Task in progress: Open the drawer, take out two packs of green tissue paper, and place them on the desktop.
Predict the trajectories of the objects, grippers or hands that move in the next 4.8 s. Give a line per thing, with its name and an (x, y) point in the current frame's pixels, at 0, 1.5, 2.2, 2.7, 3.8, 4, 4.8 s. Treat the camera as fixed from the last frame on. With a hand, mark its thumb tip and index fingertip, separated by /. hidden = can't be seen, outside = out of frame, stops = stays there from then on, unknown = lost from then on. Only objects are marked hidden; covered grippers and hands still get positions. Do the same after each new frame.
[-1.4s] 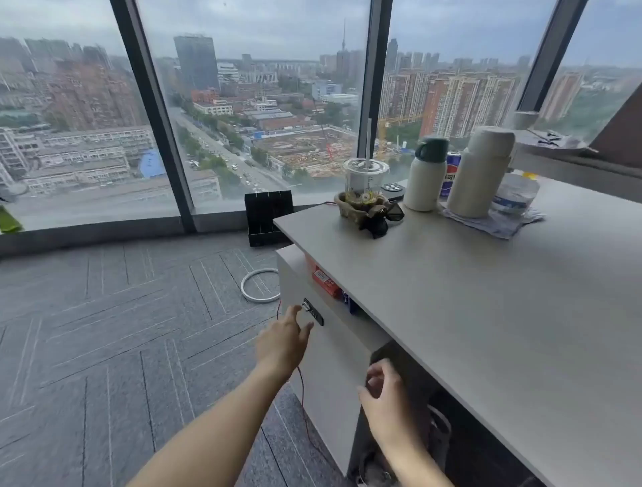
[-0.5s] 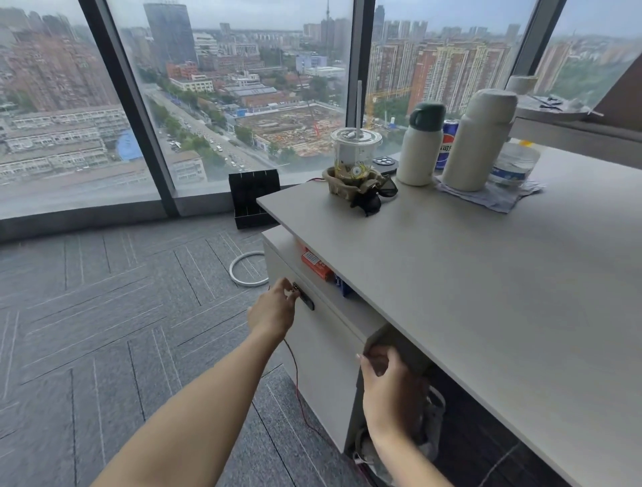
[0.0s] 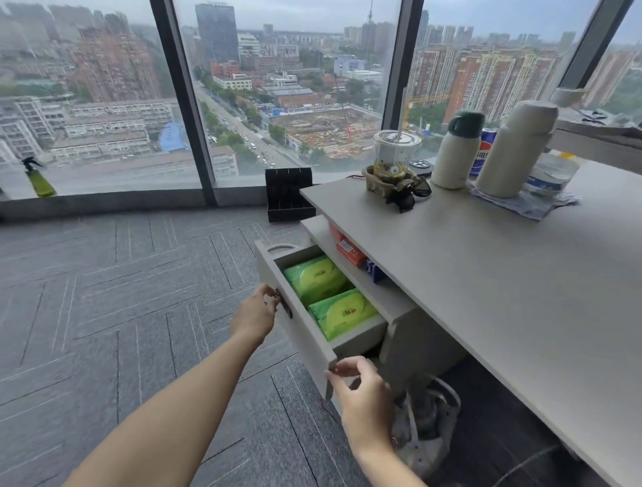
grey cabinet drawer: (313, 306) (296, 329) stops
green tissue pack: (343, 313) (300, 337) (302, 265) (461, 261) (577, 310) stops
green tissue pack: (315, 278) (315, 278) (315, 278) (315, 278) (315, 278) (315, 278) (277, 294)
left hand: (277, 295)/(277, 295) (300, 359)/(297, 306) (299, 285)/(292, 224) (509, 286)/(496, 209) (401, 269)/(401, 252) (326, 293)/(322, 279) (277, 295)/(242, 281)
right hand: (326, 371)/(336, 372) (315, 344)/(313, 309) (321, 273)/(318, 230) (543, 278)/(541, 224) (457, 260)/(456, 235) (356, 271)/(354, 257) (294, 287)/(298, 272)

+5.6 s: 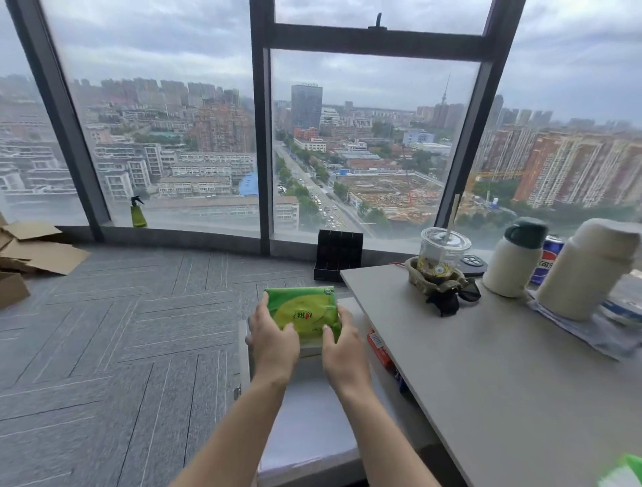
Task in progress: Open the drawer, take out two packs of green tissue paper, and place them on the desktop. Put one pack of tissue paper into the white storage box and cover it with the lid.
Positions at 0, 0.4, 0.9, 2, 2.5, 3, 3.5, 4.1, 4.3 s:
grey cabinet drawer: (306, 412) (306, 412) (306, 412) (306, 412) (306, 412) (307, 428) (326, 422) (363, 395) (369, 395)
green tissue pack: (303, 314) (369, 303) outside outside stops
left hand: (287, 325)/(265, 293) (351, 314)/(316, 264) outside/(542, 364) outside (256, 469)/(266, 460) outside/(251, 474) outside/(301, 449) (380, 485)/(388, 423) (390, 486)/(397, 424)
right hand: (326, 325)/(331, 303) (407, 324)/(411, 288) outside outside outside outside outside outside/(401, 477) outside/(409, 472)

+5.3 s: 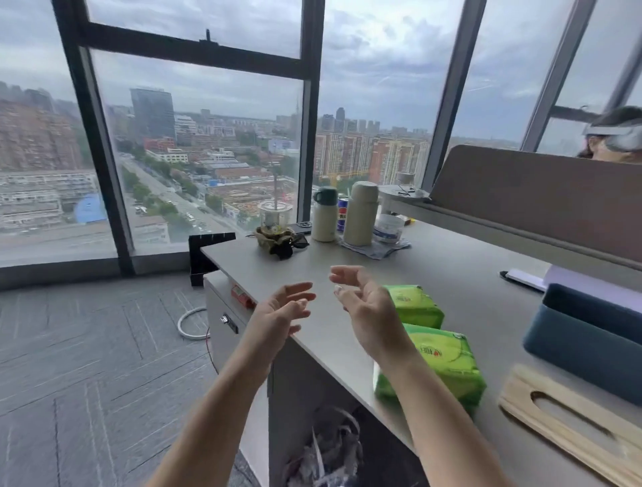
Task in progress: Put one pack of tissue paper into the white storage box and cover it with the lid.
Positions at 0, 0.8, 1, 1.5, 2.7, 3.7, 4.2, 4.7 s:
green tissue pack: (436, 367) (425, 365) (460, 358) outside outside outside stops
left hand: (307, 305)/(317, 286) (432, 392)/(409, 332) (458, 380)/(441, 324) outside outside outside outside outside
right hand: (339, 288)/(329, 272) (468, 370)/(469, 345) (511, 363)/(512, 340) outside outside outside outside outside

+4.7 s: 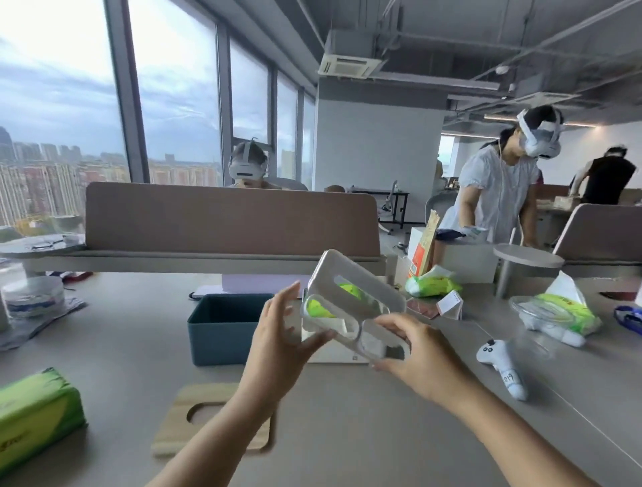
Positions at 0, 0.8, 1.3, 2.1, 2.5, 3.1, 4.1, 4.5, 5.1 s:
white slotted plastic lid: (354, 307) (337, 256) (347, 290) (344, 295) (341, 300) stops
left hand: (340, 333)/(306, 284) (337, 288)/(344, 285) (341, 332)/(358, 324) (331, 316)/(307, 277) (331, 320)/(310, 288) (332, 325)/(314, 293) (324, 326)/(313, 298) (344, 320)/(324, 296) (360, 325)/(357, 298)
right hand: (372, 368)/(370, 326) (381, 312)/(388, 288) (375, 281)/(374, 280) (377, 282)/(380, 276) (371, 290)/(370, 293) (377, 302)/(365, 292) (372, 300)/(369, 289) (375, 302)/(373, 286) (380, 324)/(377, 299)

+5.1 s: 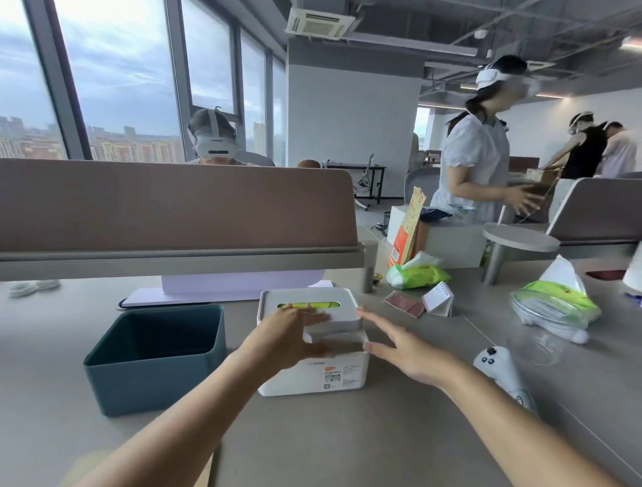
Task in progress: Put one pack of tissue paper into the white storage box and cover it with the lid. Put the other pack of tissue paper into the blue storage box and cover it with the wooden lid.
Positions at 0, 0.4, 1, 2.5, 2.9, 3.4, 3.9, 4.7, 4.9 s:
green tissue pack: hidden hidden hidden outside outside (117, 302) (163, 323) (173, 338) (173, 338)
left hand: (333, 347)/(329, 308) (334, 345)/(331, 307) (294, 321)/(271, 299) outside outside (63, 330)/(67, 271) (128, 331)/(125, 296) (102, 377)/(123, 341) (94, 445)/(118, 389)
right hand: (359, 343)/(354, 308) (362, 344)/(352, 307) (342, 322)/(337, 293) outside outside (133, 325)/(139, 265) (177, 332)/(178, 296) (162, 357)/(161, 354) (153, 427)/(152, 402)

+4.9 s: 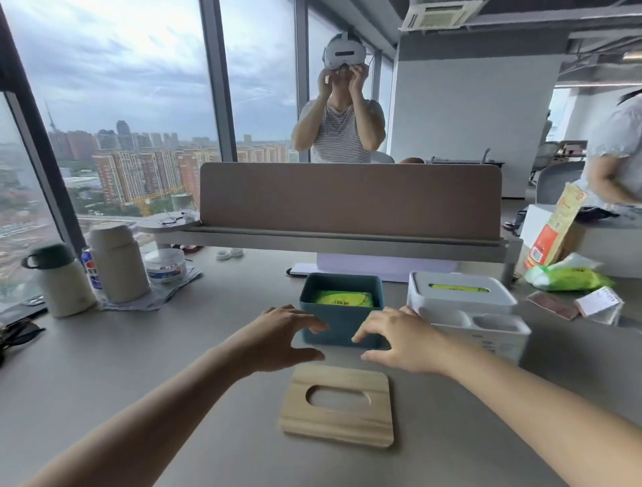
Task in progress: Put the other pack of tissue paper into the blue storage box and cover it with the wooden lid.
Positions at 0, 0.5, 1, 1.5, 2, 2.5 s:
wooden slotted lid: (337, 404) (339, 396) (345, 339) (346, 294) (344, 299) (345, 300)
left hand: (326, 352)/(329, 322) (300, 439)/(319, 364) (309, 376)/(320, 306) (318, 306)/(326, 261) (317, 303)/(323, 271) (317, 305)/(326, 271)
right hand: (359, 350)/(351, 336) (366, 456)/(353, 368) (374, 383)/(355, 305) (368, 311)/(356, 256) (365, 308)/(355, 266) (367, 308)/(356, 267)

